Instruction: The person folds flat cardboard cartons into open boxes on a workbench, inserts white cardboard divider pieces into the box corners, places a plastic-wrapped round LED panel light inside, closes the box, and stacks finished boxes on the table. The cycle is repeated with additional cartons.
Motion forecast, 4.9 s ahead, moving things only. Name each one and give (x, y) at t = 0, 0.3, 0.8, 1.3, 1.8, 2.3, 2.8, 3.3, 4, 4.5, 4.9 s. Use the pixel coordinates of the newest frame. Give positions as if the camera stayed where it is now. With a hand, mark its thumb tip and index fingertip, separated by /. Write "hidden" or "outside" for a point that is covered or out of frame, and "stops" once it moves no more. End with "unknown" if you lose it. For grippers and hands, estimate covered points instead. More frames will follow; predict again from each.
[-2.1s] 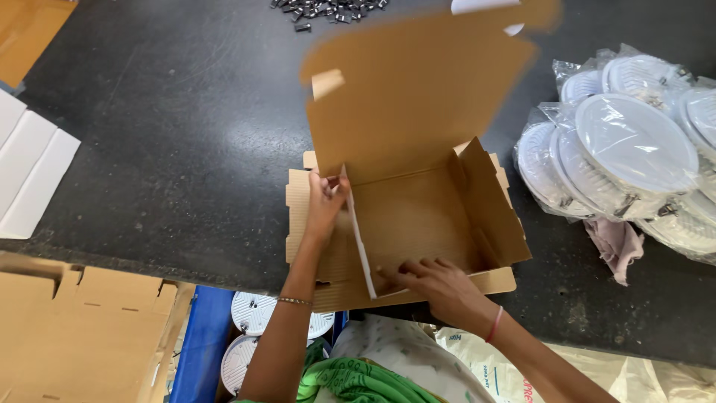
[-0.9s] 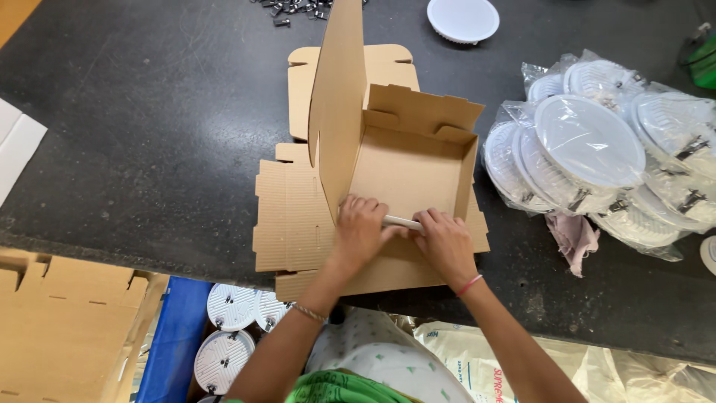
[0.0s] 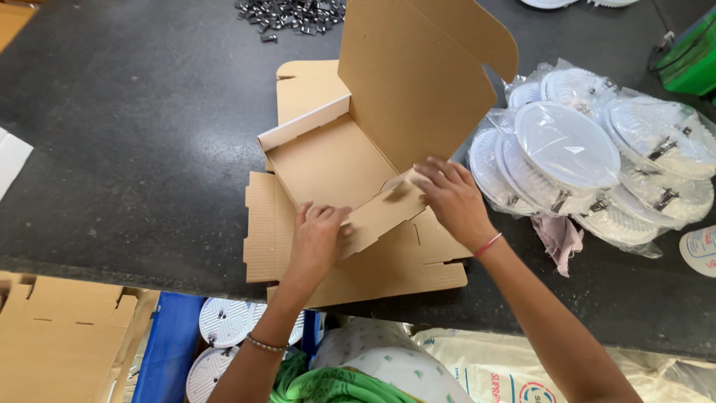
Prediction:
white and brown cardboard carton: (369, 140) (369, 147) (406, 159) (405, 161) (403, 163) (370, 164) (346, 154) (355, 150) (366, 142) (369, 193) (365, 214)
plastic-wrapped round LED panel light: (566, 148) (566, 148) (566, 148) (566, 148) (566, 148) (566, 148) (573, 151) (445, 175) (363, 205) (363, 205) hidden
left hand: (345, 231)/(349, 212) (334, 224)/(339, 219) (380, 265)/(357, 249) (356, 223)/(349, 203) (370, 234)/(362, 230) (382, 234)/(368, 233) (368, 250)/(389, 237) (370, 236)/(374, 225) (285, 96)/(272, 82) (301, 180)/(302, 145) (320, 280)/(314, 225)
right hand: (431, 194)/(415, 175) (431, 214)/(415, 203) (436, 233)/(419, 216) (422, 209)/(403, 194) (393, 234)/(393, 219) (384, 230)/(390, 206) (523, 146)/(536, 131) (512, 129)/(501, 135) (435, 83)/(449, 75) (442, 176)/(430, 151) (425, 269)/(417, 215)

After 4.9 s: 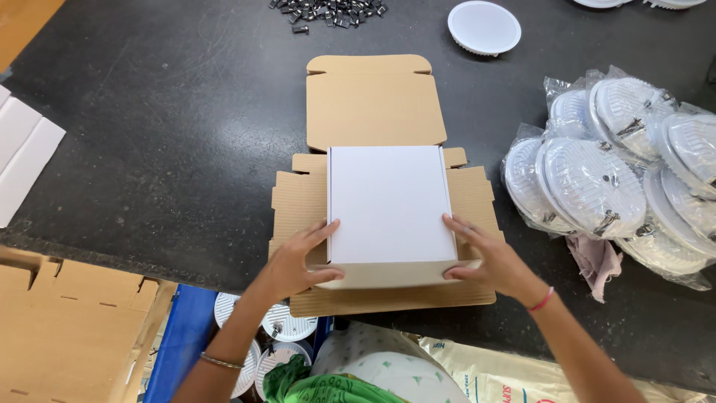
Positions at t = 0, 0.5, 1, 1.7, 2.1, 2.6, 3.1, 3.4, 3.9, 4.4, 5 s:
white and brown cardboard carton: (389, 215) (395, 149) (400, 127) (401, 128) (395, 139) (390, 135) (391, 139) (391, 144) (387, 171) (411, 222) (337, 146)
left hand: (339, 279)/(336, 223) (335, 136)/(297, 88) (333, 59)/(319, 69) (331, 60)/(319, 72) (328, 121)/(322, 112) (328, 109)/(315, 113) (324, 123)/(315, 121) (320, 137)/(312, 131) (290, 193)/(290, 183) (322, 205)/(339, 210) (324, 238)/(306, 211)
right hand: (448, 276)/(444, 219) (481, 132)/(495, 99) (500, 81)/(497, 70) (491, 86)/(489, 71) (477, 124)/(480, 109) (439, 160)/(454, 157) (395, 322)/(387, 311) (430, 252)/(429, 241) (486, 147)/(439, 162) (481, 218)/(460, 217) (383, 219)/(410, 156)

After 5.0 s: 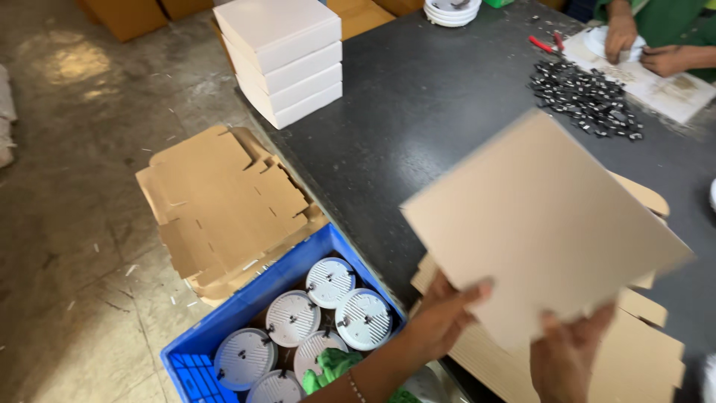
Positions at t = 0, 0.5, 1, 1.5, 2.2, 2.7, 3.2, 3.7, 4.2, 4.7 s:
white and brown cardboard carton: (543, 224) (259, 11) (269, 6) hidden hidden hidden hidden hidden hidden hidden
white and brown cardboard carton: (621, 341) (621, 341) (621, 341) (621, 341) (686, 331) (662, 318) (632, 282) (610, 286) (617, 274) (620, 296)
left hand: (479, 286)/(469, 254) (231, 10)/(228, 30) (287, 49)/outside unknown
right hand: (542, 313)/(606, 279) (540, 334)/(541, 322) (523, 358)/(518, 352) outside outside (602, 400)/(613, 380) (546, 340)/(550, 330) (609, 317)/(611, 308) (569, 311)/(590, 302) (668, 307)/(625, 311)

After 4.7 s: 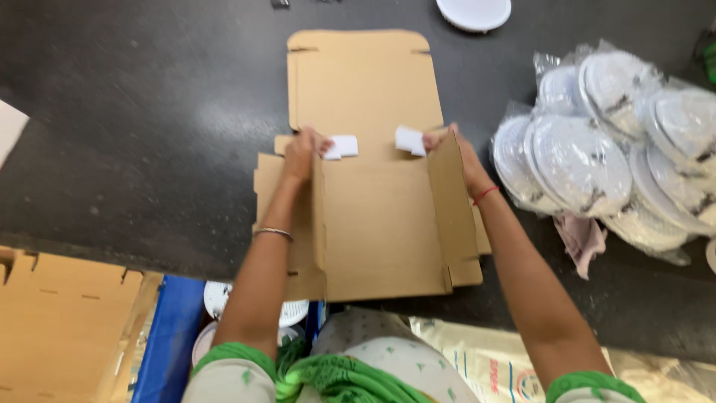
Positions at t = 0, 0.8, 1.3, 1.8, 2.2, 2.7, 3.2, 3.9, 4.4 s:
white and brown cardboard carton: (380, 179) (377, 176) (378, 154) (377, 156) (384, 159) (381, 161) (406, 153) (391, 134) (412, 143)
left hand: (310, 128)/(325, 143) (346, 282)/(344, 256) (282, 136)/(294, 130) (290, 135)/(322, 140) (324, 161)/(305, 139) (326, 173)/(312, 156) (403, 259)/(389, 237) (307, 177)/(314, 146) (380, 224)/(371, 224)
right hand: (455, 125)/(436, 147) (403, 314)/(395, 287) (412, 253)/(399, 245) (418, 257)/(401, 248) (396, 267)/(360, 252) (370, 270)/(378, 238) (434, 237)/(427, 221) (424, 250)/(409, 229) (443, 231)/(439, 216)

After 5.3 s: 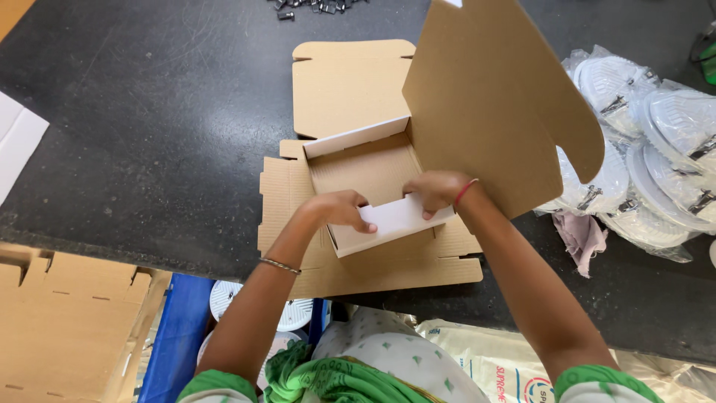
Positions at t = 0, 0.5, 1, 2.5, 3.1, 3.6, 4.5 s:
white and brown cardboard carton: (420, 151) (414, 151) (407, 170) (387, 131) (389, 133) (386, 193) (384, 146)
plastic-wrapped round LED panel light: (599, 185) (599, 185) (599, 185) (380, 190) (382, 200) (382, 200) hidden
left hand: (374, 231)/(365, 211) (392, 246)/(378, 241) (412, 249)/(403, 242) (315, 212)/(306, 200) (312, 74)/(302, 54) (311, 189)/(322, 162) (328, 135)/(305, 97)
right hand: (428, 215)/(407, 195) (398, 247)/(406, 225) (411, 249)/(422, 221) (403, 245)/(399, 207) (470, 91)/(489, 76) (469, 190)/(450, 172) (477, 136)/(490, 103)

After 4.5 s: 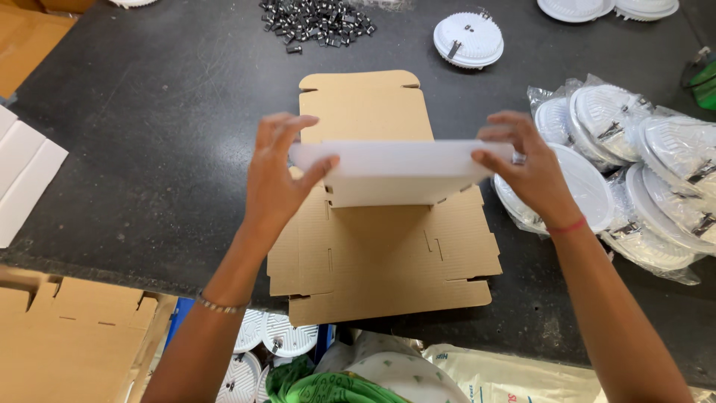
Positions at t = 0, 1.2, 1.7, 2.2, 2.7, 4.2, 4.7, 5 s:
white and brown cardboard carton: (392, 171) (398, 148) (396, 149) (398, 150) (393, 155) outside outside outside
left hand: (337, 161)/(316, 126) (322, 86)/(322, 84) (327, 90)/(323, 87) (325, 105)/(320, 96) (331, 140)/(321, 135) outside outside outside
right hand: (479, 161)/(490, 130) (486, 92)/(482, 83) (483, 96)/(482, 88) (482, 103)/(477, 93) (466, 148)/(471, 130) unknown

